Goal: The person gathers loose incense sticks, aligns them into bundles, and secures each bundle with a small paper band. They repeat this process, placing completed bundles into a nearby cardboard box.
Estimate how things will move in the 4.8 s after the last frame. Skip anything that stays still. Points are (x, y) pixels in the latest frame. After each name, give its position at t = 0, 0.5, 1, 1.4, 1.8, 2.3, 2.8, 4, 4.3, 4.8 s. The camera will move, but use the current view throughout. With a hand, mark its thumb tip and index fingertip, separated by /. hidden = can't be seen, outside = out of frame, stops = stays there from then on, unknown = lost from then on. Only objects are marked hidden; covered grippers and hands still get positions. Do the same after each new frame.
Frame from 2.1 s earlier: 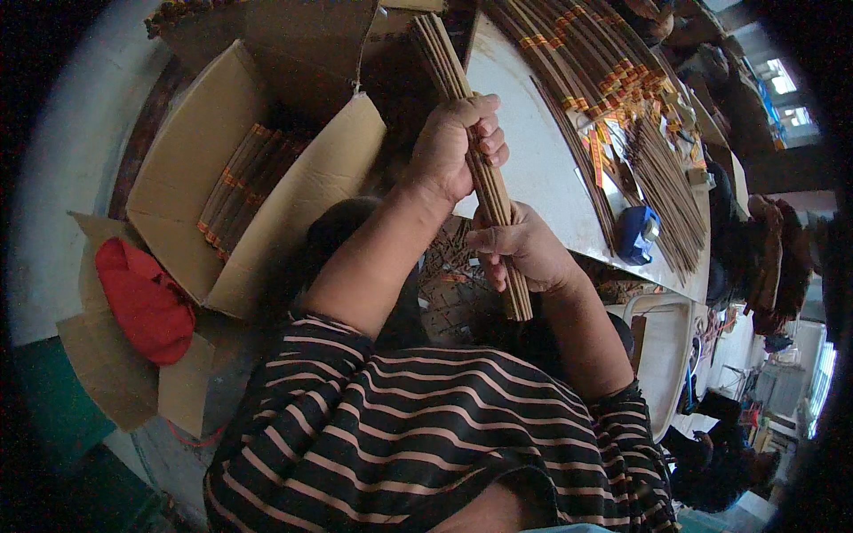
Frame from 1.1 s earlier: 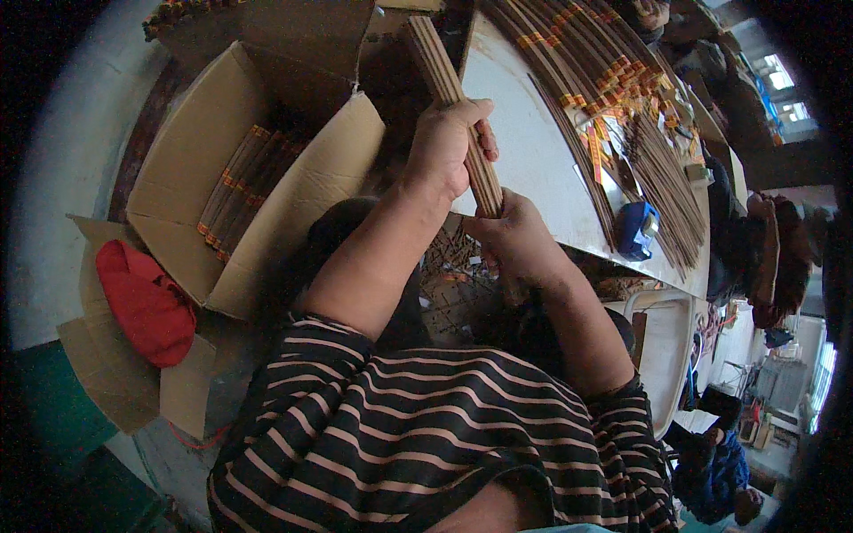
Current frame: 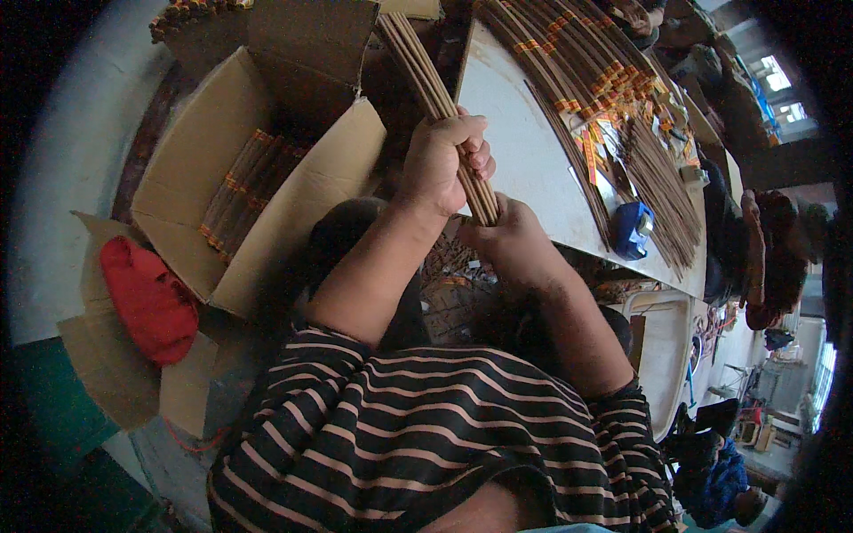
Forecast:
bundle of brown incense sticks: (465, 160) (455, 167) (445, 165) (449, 166) (454, 166) (440, 160) (401, 146) (446, 163) (460, 160) (458, 153)
single brown incense stick: hidden hidden hidden hidden hidden hidden (547, 201) (557, 165) stops
left hand: (482, 121)/(462, 132) (472, 130)/(457, 150) (459, 123)/(451, 140) (462, 117)/(455, 146) (463, 114)/(458, 148) (427, 98)/(433, 127) (381, 91)/(380, 110) (453, 102)/(444, 129) (473, 122)/(471, 141) (470, 115)/(472, 140)
right hand: (466, 232)/(475, 228) (464, 238)/(484, 226) (475, 223)/(492, 215) (477, 220)/(492, 210) (484, 220)/(492, 210) (492, 221)/(500, 213) (600, 288)/(604, 277) (460, 241)/(469, 235) (461, 232)/(467, 221) (483, 215)/(494, 204)

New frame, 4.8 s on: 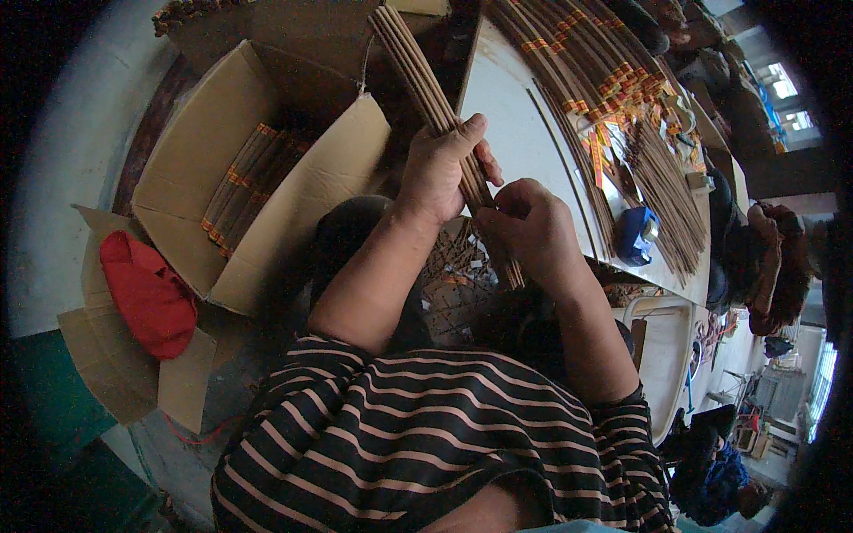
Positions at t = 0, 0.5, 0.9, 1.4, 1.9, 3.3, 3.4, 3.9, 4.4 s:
bundle of brown incense sticks: (462, 153) (446, 154) (414, 136) (449, 153) (447, 159) (396, 134) (425, 141) (453, 153) (452, 170)
single brown incense stick: hidden (494, 199) (574, 191) (565, 169) (565, 169) hidden hidden hidden hidden
left hand: (475, 114)/(477, 141) (440, 95)/(454, 126) (406, 82)/(413, 104) (460, 103)/(451, 133) (447, 99)/(448, 137) (380, 75)/(390, 99) (415, 79)/(418, 110) (458, 100)/(454, 131) (442, 85)/(438, 118)
right hand: (487, 217)/(498, 207) (515, 246)/(524, 244) (586, 244)/(593, 241) (483, 215)/(497, 197) (463, 236)/(478, 234) (584, 252)/(589, 253) (589, 221)/(597, 220) (463, 226)/(485, 203) (457, 253)/(471, 248)

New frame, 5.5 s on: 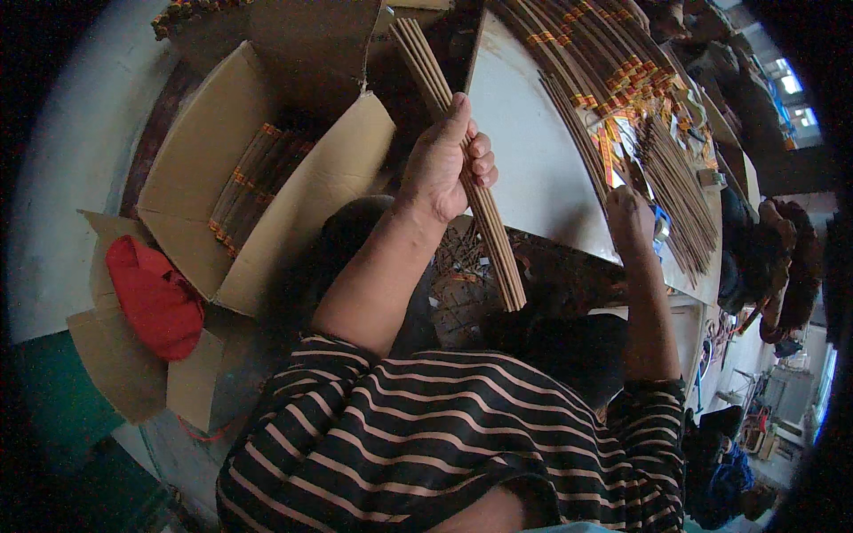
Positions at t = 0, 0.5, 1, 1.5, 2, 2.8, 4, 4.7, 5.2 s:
bundle of brown incense sticks: (471, 171) (465, 172) (462, 164) (548, 79) (573, 86) (563, 209) (602, 306) (580, 129) (543, 119)
left hand: (452, 94)/(468, 134) (443, 98)/(466, 129) (448, 99)/(466, 135) (597, 60)/(573, 67) (597, 115)/(584, 116) (598, 73)/(578, 77) (738, 328)/(686, 321) (634, 160)/(616, 167) (601, 139)/(588, 146)
right hand: (611, 194)/(615, 198) (508, 221)/(505, 196) (497, 234)/(495, 202) (589, 243)/(591, 222) (580, 242)/(586, 223) (519, 312)/(532, 321) (557, 333)/(578, 327) (547, 173)/(560, 156) (513, 166)/(529, 146)

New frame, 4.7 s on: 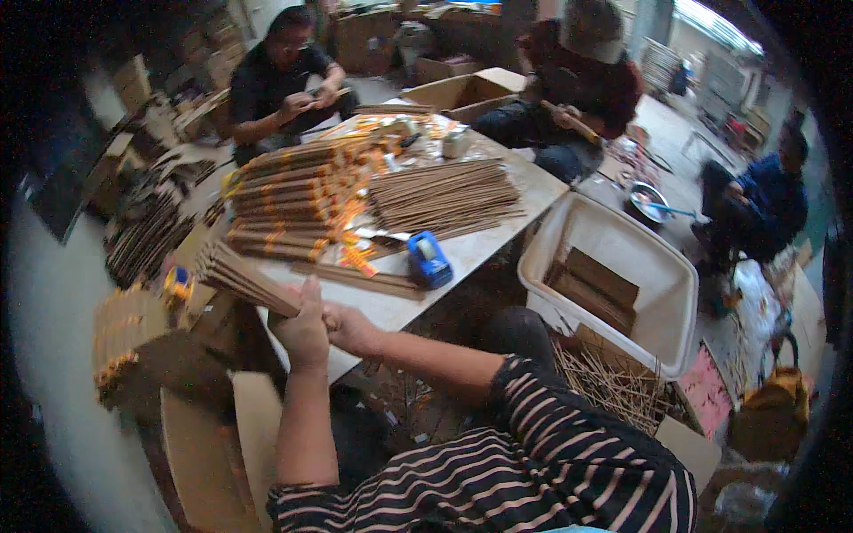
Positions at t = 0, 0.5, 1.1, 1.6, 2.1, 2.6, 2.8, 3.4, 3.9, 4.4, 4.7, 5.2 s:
bundle of brown incense sticks: (287, 304) (286, 311) (293, 306) (275, 295) (299, 299) (294, 299) (289, 298) (317, 323) (382, 318) (392, 324) (402, 317) (332, 338)
left hand: (311, 284)/(308, 301) (306, 287)/(303, 302) (309, 284)/(305, 297) (294, 280)/(282, 289) (324, 291)/(316, 305) (319, 292)/(313, 305) (310, 290)/(302, 304) (358, 343)/(348, 346) (401, 363)/(381, 352) (412, 381)/(402, 359) (414, 362)/(399, 353) (356, 350)/(351, 355)
right hand: (316, 333)/(312, 316) (317, 340)/(312, 320) (322, 339)/(317, 322) (324, 354)/(331, 344) (319, 342)/(312, 320) (327, 348)/(326, 330) (328, 353)/(329, 336) (353, 321)/(333, 293) (355, 290)/(375, 307) (358, 305)/(382, 324) (366, 307)/(391, 320) (338, 198)/(348, 206)

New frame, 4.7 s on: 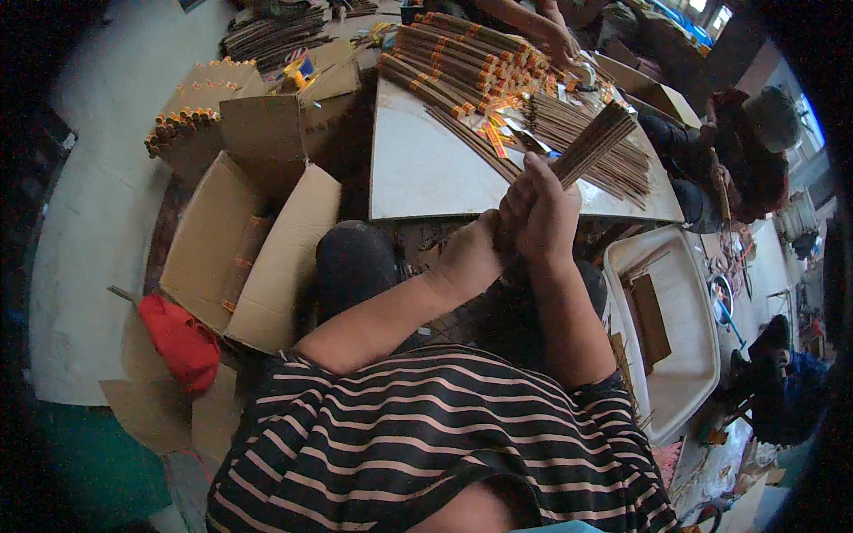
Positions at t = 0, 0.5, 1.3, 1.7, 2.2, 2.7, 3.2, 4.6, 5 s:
bundle of brown incense sticks: (540, 193) (444, 179) (401, 156) (445, 181) (458, 253) (459, 256) (458, 261) (455, 236) (453, 242)
red and yellow paper band: (496, 141) (496, 141) (480, 149) (467, 212) (458, 254) (450, 261) (450, 266) (457, 229) (454, 238)
left hand: (512, 243)/(502, 227) (461, 202)/(451, 205) (426, 178)/(424, 177) (466, 212)/(458, 214) (466, 283)/(466, 274) (457, 295)/(458, 280) (457, 278)/(461, 290) (448, 221)/(459, 260) (446, 231)/(462, 265)
right hand: (530, 157)/(541, 183) (529, 77)/(529, 91) (484, 148)/(490, 158) (470, 216)/(473, 224) (468, 257)/(470, 262) (455, 265)/(464, 269) (459, 268)/(467, 275) (460, 230)/(467, 244) (458, 244)/(465, 253)

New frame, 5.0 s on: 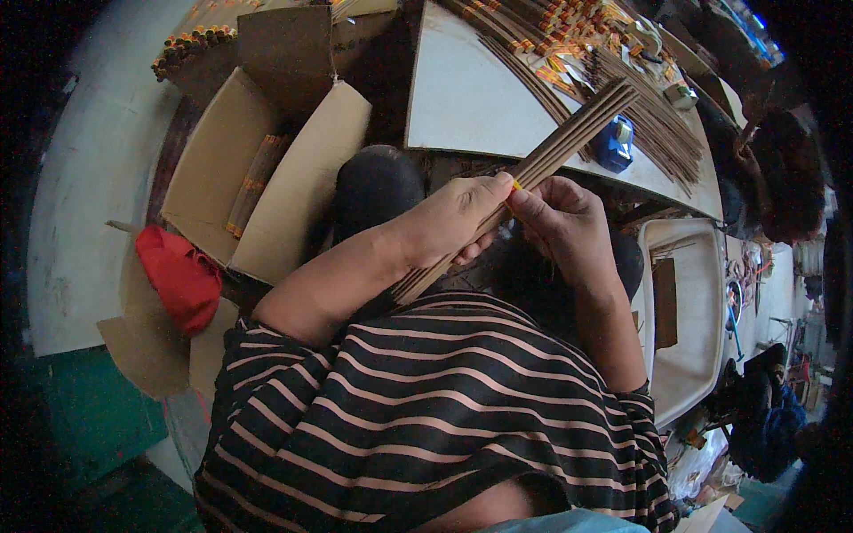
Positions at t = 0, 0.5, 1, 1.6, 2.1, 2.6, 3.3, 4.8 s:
bundle of brown incense sticks: (510, 191) (512, 195) (515, 191) (525, 192) (544, 222) (558, 237) (546, 215) (536, 196)
red and yellow paper band: (514, 187) (518, 192) (518, 192) (526, 202) (539, 236) (545, 254) (524, 214) (531, 198)
left hand: (505, 176)/(514, 218) (505, 180)/(514, 222) (506, 179)/(514, 218) (520, 201)/(509, 176) (535, 230)/(529, 180) (543, 237)/(533, 197) (536, 222)/(529, 232) (510, 214)/(521, 175)
right hand: (517, 194)/(521, 206) (516, 198)/(525, 207) (518, 200)/(525, 201) (521, 213)/(524, 213) (534, 243)/(525, 218) (541, 269)/(537, 241) (544, 219)/(539, 212) (529, 208)/(529, 198)

